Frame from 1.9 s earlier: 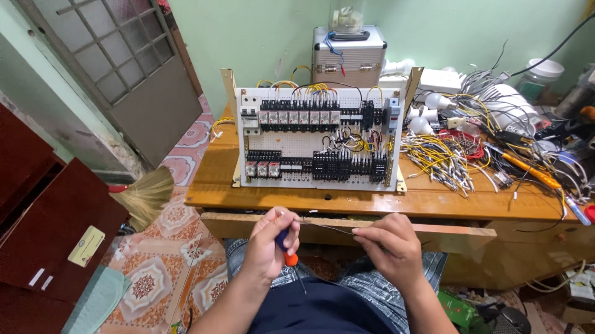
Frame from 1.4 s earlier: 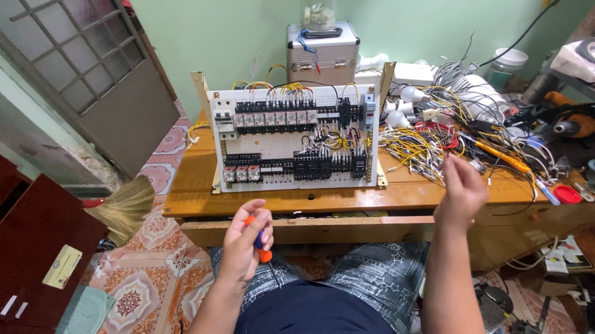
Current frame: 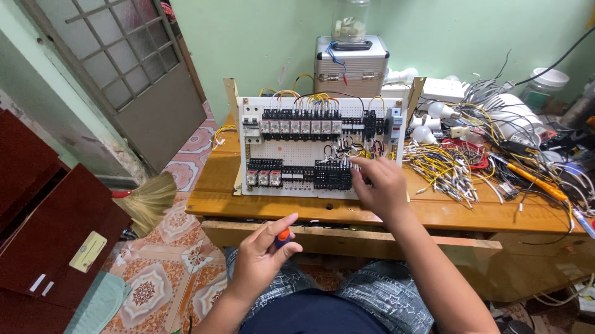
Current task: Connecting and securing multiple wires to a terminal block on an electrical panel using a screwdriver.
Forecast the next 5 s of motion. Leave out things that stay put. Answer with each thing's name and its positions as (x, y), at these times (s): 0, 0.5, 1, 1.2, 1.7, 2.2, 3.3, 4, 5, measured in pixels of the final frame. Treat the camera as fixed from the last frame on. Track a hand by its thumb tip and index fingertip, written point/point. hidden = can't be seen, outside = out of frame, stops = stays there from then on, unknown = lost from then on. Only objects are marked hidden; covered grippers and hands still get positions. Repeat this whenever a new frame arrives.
orange and blue screwdriver: (282, 241) (299, 188) (313, 178) (321, 177) (324, 177) (327, 177) (328, 176) hidden (314, 269)
short black wire with white ends: (328, 146) (328, 146) (328, 146) (328, 146) hidden hidden (358, 162) (364, 276) (334, 271)
left hand: (299, 250)/(294, 218) (301, 199)/(292, 184) (320, 193)/(313, 182) (330, 194)/(331, 182) (344, 186)/(344, 183) (341, 192)/(339, 170) (335, 186)/(343, 162) (357, 278)/(364, 253) (334, 264)/(330, 267)
right hand: (352, 170)/(350, 162) (325, 169)/(320, 165) (340, 149)/(338, 149) (332, 158)/(332, 155) (333, 161)/(323, 158) (336, 158)/(327, 158) (367, 158)/(363, 152) (363, 270)/(362, 264) (331, 283)/(337, 279)

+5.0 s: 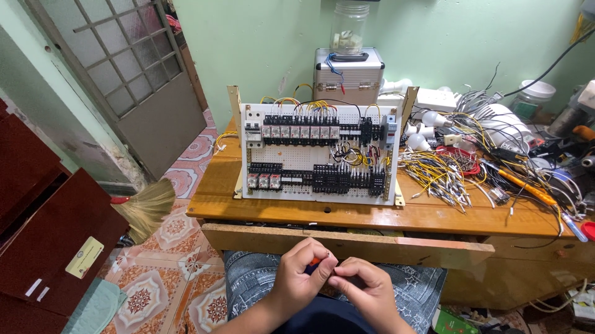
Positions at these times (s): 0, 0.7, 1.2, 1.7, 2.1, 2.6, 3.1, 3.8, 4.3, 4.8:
orange and blue screwdriver: (313, 265) (318, 269) (305, 261) (303, 257) (304, 258) (304, 260) (306, 261) (307, 262) (312, 267) (305, 262)
left hand: (333, 261)/(329, 264) (345, 269)/(342, 267) (329, 253)/(319, 264) (327, 251)/(317, 262) (328, 252)/(313, 265) (329, 255)/(322, 266) (331, 261)/(323, 264) (332, 257)/(326, 265) (339, 264)/(331, 267) (329, 256)/(319, 266)

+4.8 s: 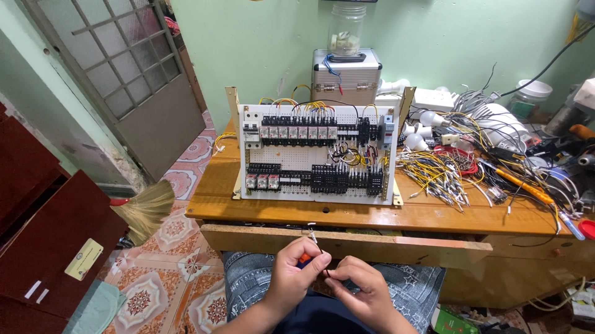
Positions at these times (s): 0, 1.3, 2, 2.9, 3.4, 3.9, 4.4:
orange and blue screwdriver: (303, 262) (293, 260) (313, 269) (294, 283) stops
left hand: (328, 256)/(318, 266) (318, 251)/(310, 259) (338, 270)/(334, 273) (310, 243)/(308, 255) (310, 245)/(302, 259) (312, 248)/(311, 258) (314, 247)/(316, 254)
right hand: (328, 280)/(329, 278) (328, 284)/(328, 283) (338, 278)/(349, 271) (331, 282)/(349, 286) (325, 281)/(319, 269) (326, 279)/(322, 269) (325, 283)/(323, 276)

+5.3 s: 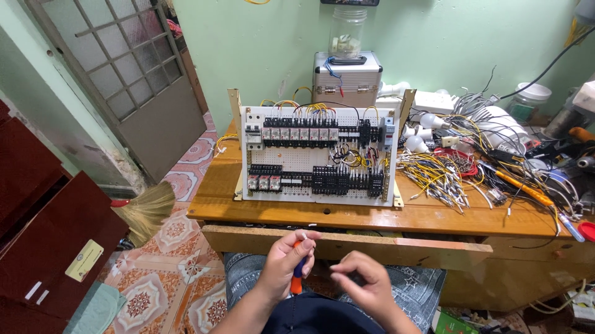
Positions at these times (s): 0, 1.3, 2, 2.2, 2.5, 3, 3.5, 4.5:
orange and blue screwdriver: (297, 282) (284, 281) (285, 284) (283, 275) (280, 281) (287, 283) stops
left hand: (311, 242)/(320, 237) (289, 265)/(298, 239) (291, 270)/(300, 242) (289, 257)/(292, 231) (279, 267)/(284, 248) (288, 269)/(295, 258) stops
right hand: (332, 276)/(333, 272) (420, 151)/(425, 140) (349, 187)/(344, 175) (348, 187)/(343, 172) stops

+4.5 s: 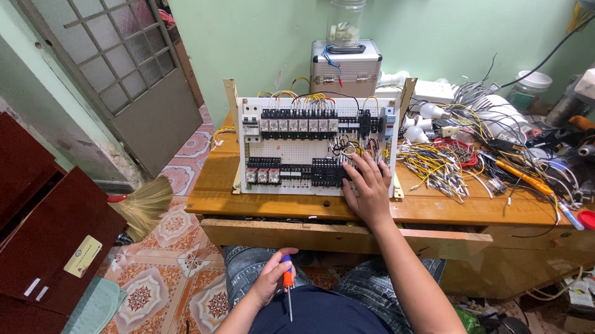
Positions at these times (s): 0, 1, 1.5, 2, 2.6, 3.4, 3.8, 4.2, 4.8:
orange and blue screwdriver: (288, 276) (276, 264) (270, 189) (308, 175) (337, 178) (335, 173) (334, 172) (329, 182) (321, 198)
short black wire with white ends: hidden hidden hidden hidden hidden (332, 141) (332, 143) (334, 143) (317, 163)
left hand: (290, 262)/(297, 251) (271, 251)/(271, 235) (268, 192)/(249, 184) (308, 183)/(302, 178) (344, 189)/(346, 179) (349, 185)/(343, 169) (353, 190)/(345, 160) (337, 186)/(336, 151) (327, 207)/(315, 192)
right hand: (344, 179)/(343, 164) (348, 179)/(345, 165) (350, 162)/(345, 159) (329, 164)/(327, 160) (337, 163)/(331, 156) (336, 156)/(336, 162) (339, 158)/(336, 158) (335, 161)/(327, 154) (326, 162)/(318, 162)

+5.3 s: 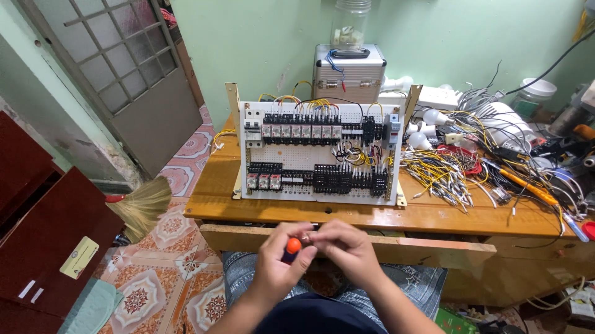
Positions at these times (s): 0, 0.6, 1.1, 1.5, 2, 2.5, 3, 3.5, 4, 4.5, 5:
orange and blue screwdriver: (291, 251) (291, 260) (297, 267) (300, 274) (283, 268) (280, 275) (278, 269) (278, 278) (279, 276) (285, 268) (293, 269)
short black wire with white ends: (308, 239) (318, 261) (319, 267) (327, 270) (318, 264) (318, 267) (319, 262) (307, 280) (334, 288) (338, 263) (331, 277)
left hand: (312, 248)/(310, 230) (310, 254)/(312, 257) (318, 262)/(318, 264) (321, 269)/(321, 269) (303, 258)/(299, 265) (288, 263)/(289, 266) (292, 252)/(292, 249) (291, 246)/(289, 244) (296, 283)/(293, 279) (305, 270)/(305, 270) (319, 273)/(316, 269)
right hand: (317, 245)/(311, 239) (327, 267)/(318, 270) (323, 274)/(320, 279) (327, 271)/(323, 269) (327, 265)/(330, 263) (330, 272)/(333, 267) (330, 273)/(331, 258) (337, 315)/(333, 311) (364, 291)/(365, 286) (373, 264)/(374, 262) (348, 289)/(340, 282)

